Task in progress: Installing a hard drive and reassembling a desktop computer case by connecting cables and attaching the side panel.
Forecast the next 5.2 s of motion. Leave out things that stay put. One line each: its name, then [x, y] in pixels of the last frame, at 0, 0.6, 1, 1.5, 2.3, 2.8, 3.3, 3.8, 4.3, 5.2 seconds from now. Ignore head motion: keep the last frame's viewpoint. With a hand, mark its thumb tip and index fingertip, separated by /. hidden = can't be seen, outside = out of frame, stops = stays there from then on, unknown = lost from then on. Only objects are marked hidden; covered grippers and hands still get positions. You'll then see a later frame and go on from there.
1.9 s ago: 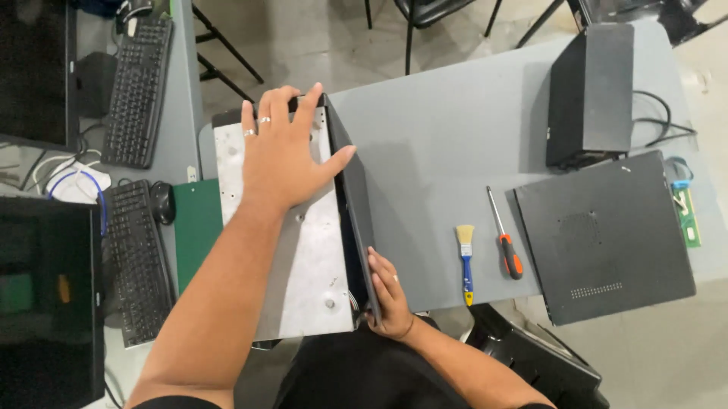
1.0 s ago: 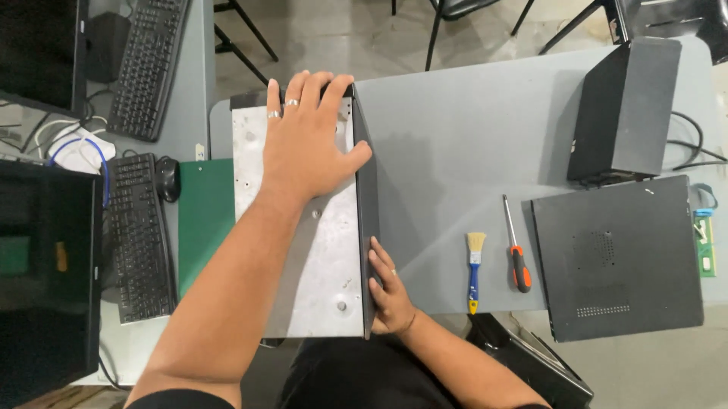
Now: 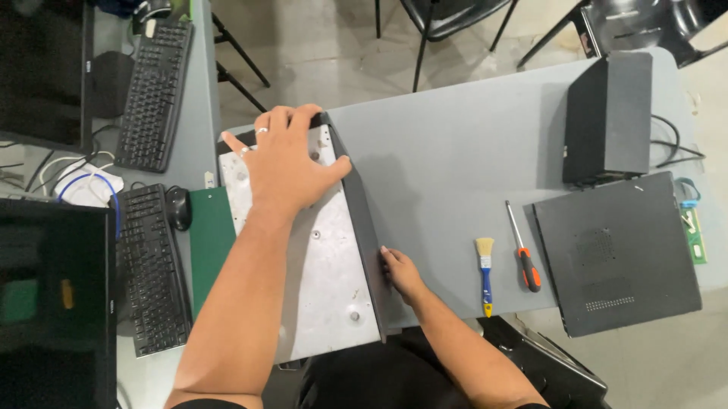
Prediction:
desktop computer case: [313, 236] [273, 258] [294, 268] [355, 261] [357, 248] [356, 251] [358, 254] [361, 252] [353, 251] [363, 257]
plain black side panel: [364, 227] [297, 255] [316, 265] [359, 268] [360, 254] [358, 257] [360, 259] [363, 258] [355, 257] [364, 264]
orange and black screwdriver: [523, 251] [523, 251] [523, 251] [523, 251] [523, 251] [523, 251] [523, 251] [523, 251] [523, 251] [518, 339]
left hand: [346, 158]/[316, 116] [194, 175]/[143, 146] [197, 197]/[173, 166] [263, 200]/[263, 173] [266, 211]/[264, 188] [283, 285]/[262, 257] [311, 227]/[290, 194] [337, 187]/[330, 167] [339, 183]/[330, 169] [339, 188]/[335, 171]
right hand: [379, 246]/[379, 252] [346, 234]/[348, 250] [371, 250]/[370, 274] [424, 256]/[442, 284] [421, 258]/[445, 238] [412, 288]/[418, 265] [407, 331]/[418, 293] [394, 337]/[378, 322] [408, 310]/[418, 323] [530, 332]/[506, 340]

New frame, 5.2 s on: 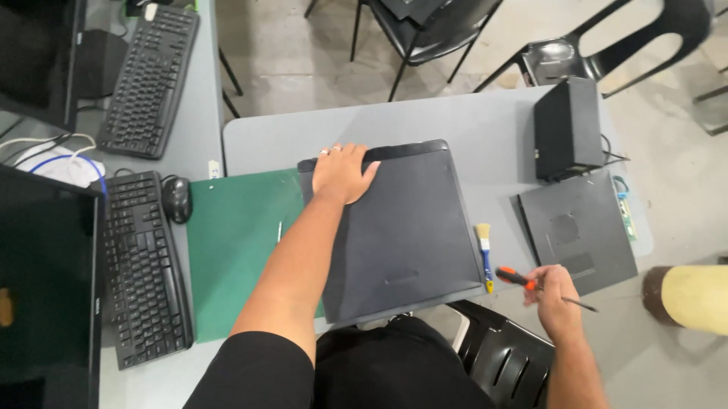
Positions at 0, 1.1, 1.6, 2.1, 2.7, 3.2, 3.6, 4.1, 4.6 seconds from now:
orange and black screwdriver: [537, 286] [386, 322] [358, 336] [354, 319] [351, 300] [533, 243] outside [532, 225] [420, 242]
left hand: [375, 162]/[365, 151] [374, 161]/[363, 154] [373, 160]/[362, 155] [376, 163]/[363, 157] [373, 162]/[363, 156] [376, 162]/[364, 157] [379, 160]/[363, 155] [377, 159]/[362, 156] [353, 155]/[347, 160]
right hand: [551, 274]/[529, 287] [381, 320]/[404, 332] [354, 340]/[360, 350] [323, 342]/[341, 346] [385, 287]/[371, 308] [569, 245]/[541, 253] [636, 253]/[611, 225] [533, 242]/[527, 256] [404, 253]/[404, 243]

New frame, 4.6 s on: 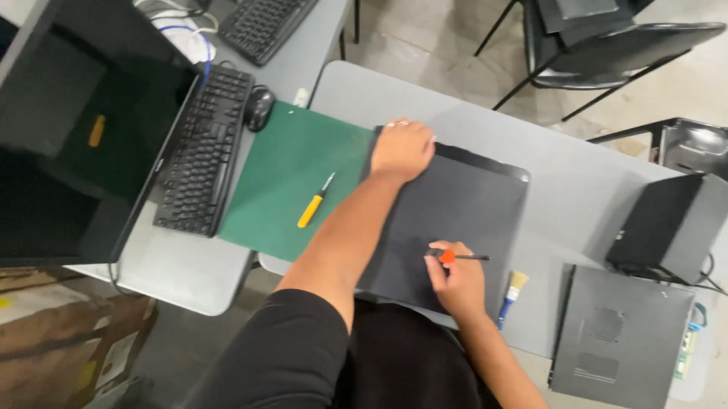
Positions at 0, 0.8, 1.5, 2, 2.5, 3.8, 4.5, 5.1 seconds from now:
orange and black screwdriver: [452, 257] [456, 265] [466, 287] [416, 319] [452, 392] [429, 371] [433, 367] [432, 378]
small screw: hidden hidden hidden [387, 263] [426, 325] [441, 318] [446, 315] [452, 322]
left hand: [432, 142]/[424, 145] [308, 229]/[309, 227] [322, 209]/[325, 209] [373, 252]/[383, 262] [429, 320]/[433, 328] [440, 323]/[461, 304] unknown
right hand: [431, 258]/[436, 249] [422, 252]/[430, 245] [426, 269]/[423, 262] [414, 350]/[414, 338] outside/[456, 402] [430, 391]/[417, 385] [436, 385]/[421, 380] [439, 395]/[421, 392]

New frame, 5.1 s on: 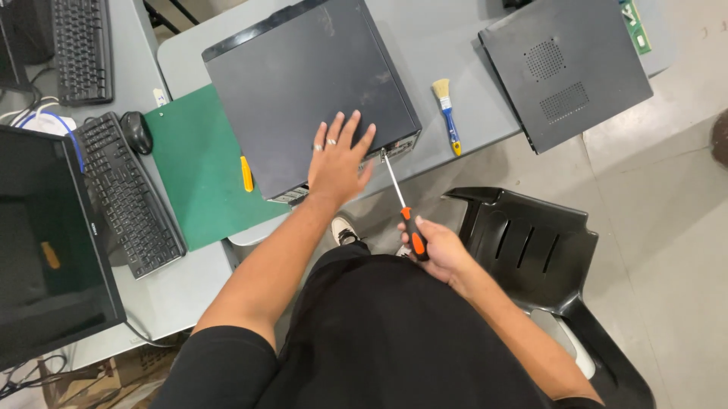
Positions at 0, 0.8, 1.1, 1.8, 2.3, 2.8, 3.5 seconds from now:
orange and black screwdriver: [404, 208] [412, 189] [416, 192] [415, 187] [414, 183] [417, 183] [420, 186]
small screw: [383, 152] [385, 136] [388, 136] hidden hidden hidden hidden
left hand: [373, 160]/[376, 130] [435, 200]/[426, 209] [429, 202]/[421, 209] [435, 196]/[431, 196] [431, 195]/[432, 198] [384, 143]/[371, 120] [362, 148]/[371, 101]
right hand: [419, 216]/[404, 225] [437, 220]/[433, 220] [445, 212]/[433, 223] [456, 204]/[423, 234] [443, 200]/[425, 233] [443, 198]/[423, 219] [427, 200]/[424, 206]

